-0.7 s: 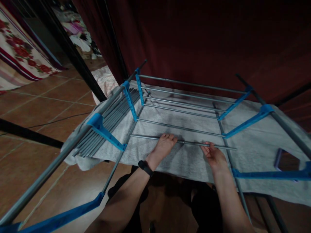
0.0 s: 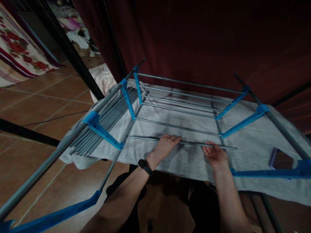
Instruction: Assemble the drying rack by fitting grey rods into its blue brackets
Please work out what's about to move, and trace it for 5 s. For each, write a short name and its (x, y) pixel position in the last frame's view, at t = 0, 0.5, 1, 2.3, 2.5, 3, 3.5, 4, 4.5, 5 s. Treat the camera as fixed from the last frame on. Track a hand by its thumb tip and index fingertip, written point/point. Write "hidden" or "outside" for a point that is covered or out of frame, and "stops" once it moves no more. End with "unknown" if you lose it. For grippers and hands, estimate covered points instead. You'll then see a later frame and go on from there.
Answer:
grey metal rod: (180, 142) (173, 138) (172, 137) (170, 137) (171, 136) (170, 136) (171, 136) (178, 138) stops
left hand: (173, 144)/(181, 139) (172, 140)/(172, 139) (169, 139)/(169, 136) (170, 139)/(169, 138) (170, 139)/(170, 138) (172, 139)/(172, 138) (163, 136)/(164, 137) (171, 139)/(169, 139) (173, 141)/(170, 139) (172, 140)/(174, 140)
right hand: (213, 146)/(213, 144) (216, 144)/(219, 144) (219, 143)/(226, 144) (218, 143)/(225, 145) (218, 143)/(225, 146) (218, 142)/(224, 145) (223, 146)/(229, 147) (207, 145)/(209, 143) (206, 145)/(208, 143) (198, 143)/(199, 142)

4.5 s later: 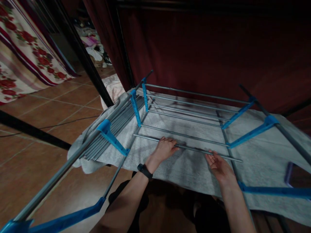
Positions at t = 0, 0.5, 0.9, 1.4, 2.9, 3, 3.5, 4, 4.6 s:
grey metal rod: (182, 146) (183, 147) (182, 147) (186, 144) (182, 129) (185, 131) (183, 141) (176, 144) (176, 144)
left hand: (178, 149)/(175, 147) (177, 148)/(180, 148) (179, 149)/(181, 148) (187, 151)/(184, 150) (185, 134)/(186, 126) (189, 136)/(189, 129) (184, 144)/(182, 142) (177, 146)/(177, 145) (174, 146)/(176, 143)
right hand: (212, 156)/(215, 153) (204, 152)/(206, 151) (199, 151)/(201, 151) (202, 148)/(204, 149) (201, 147)/(202, 147) (203, 147)/(204, 147) (215, 148)/(215, 147) (220, 147)/(221, 149) (224, 149)/(227, 152)

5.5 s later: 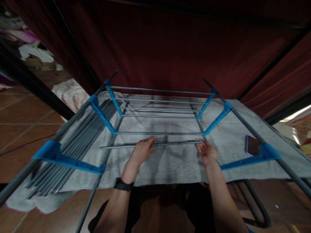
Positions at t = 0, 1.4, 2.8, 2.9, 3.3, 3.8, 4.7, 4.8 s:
grey metal rod: (155, 144) (163, 145) (169, 147) (168, 147) (167, 147) (169, 147) (155, 143) (156, 144)
left hand: (153, 148)/(155, 144) (160, 148)/(162, 144) (158, 149)/(162, 146) (158, 149)/(162, 146) (159, 151)/(162, 150) (160, 151)/(164, 148) (156, 145)/(157, 145) (155, 145)/(156, 145)
right hand: (204, 142)/(204, 141) (185, 143)/(187, 142) (195, 146)/(195, 144) (196, 146)/(196, 144) (198, 146)/(198, 143) (199, 146)/(199, 145) (196, 144)/(197, 144) (198, 143)/(199, 143)

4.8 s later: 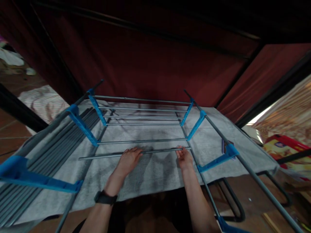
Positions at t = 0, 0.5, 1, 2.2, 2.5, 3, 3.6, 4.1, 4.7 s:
grey metal rod: (142, 152) (144, 153) (144, 154) (157, 154) (156, 154) (156, 154) (149, 152) (145, 150) (146, 151)
left hand: (141, 154)/(142, 154) (142, 155)/(142, 156) (143, 156)/(143, 156) (146, 159)/(151, 155) (147, 158)/(150, 157) (148, 157)/(152, 154) (145, 155)/(146, 152) (143, 153)/(145, 153) (143, 153)/(144, 152)
right hand: (183, 148)/(184, 148) (188, 146)/(192, 146) (187, 147)/(191, 149) (182, 153)/(182, 151) (181, 152)/(182, 152) (180, 150)/(181, 151) (190, 150)/(190, 148) (192, 148)/(193, 146) (191, 147)/(193, 146)

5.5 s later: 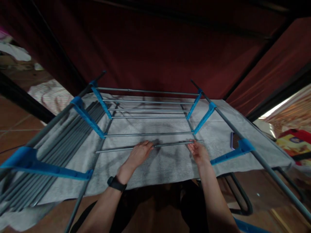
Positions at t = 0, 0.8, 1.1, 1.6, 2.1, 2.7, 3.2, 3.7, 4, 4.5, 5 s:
grey metal rod: (154, 146) (174, 145) (174, 145) (174, 145) (176, 143) (174, 141) (175, 140) (160, 139) (153, 138) (138, 125) (133, 128)
left hand: (152, 148)/(153, 148) (145, 148)/(147, 149) (144, 148)/(148, 149) (150, 148)/(153, 148) (142, 146)/(146, 146) (133, 144)/(138, 142) (137, 137)/(132, 133) (154, 140)/(157, 138) (163, 138)/(165, 137) (144, 126)/(146, 120) (141, 129)/(138, 113)
right hand: (193, 142)/(195, 141) (200, 143)/(200, 144) (198, 144)/(198, 142) (182, 145)/(184, 143) (181, 143)/(185, 143) (188, 142)/(188, 140) (189, 141)/(190, 140) (178, 140)/(177, 139) (174, 140)/(172, 138) (175, 142)/(171, 140) (179, 140)/(177, 138)

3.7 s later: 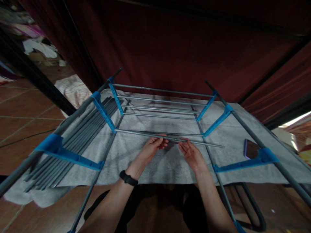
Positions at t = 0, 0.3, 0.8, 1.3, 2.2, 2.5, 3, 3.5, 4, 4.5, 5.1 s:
grey metal rod: (170, 138) (163, 136) (152, 123) (150, 125) (161, 139) (160, 141) (161, 143) (163, 146) (165, 146) (167, 148) (165, 144)
left hand: (164, 139)/(166, 137) (174, 138)/(175, 137) (158, 123)/(160, 118) (157, 126)/(155, 110) (163, 142)/(166, 138) (162, 144)/(165, 141) (155, 144)/(157, 146) (159, 148)/(164, 147) (162, 149)/(166, 147) (163, 150)/(169, 147) (163, 148)/(165, 146)
right hand: (188, 141)/(187, 140) (184, 141)/(182, 139) (185, 143)/(181, 141) (189, 142)/(187, 140) (196, 141)/(196, 139) (196, 142)/(196, 141) (198, 144)/(198, 143) (198, 145)/(199, 146) (193, 145)/(195, 145) (194, 145)/(196, 147) (197, 145)/(199, 145)

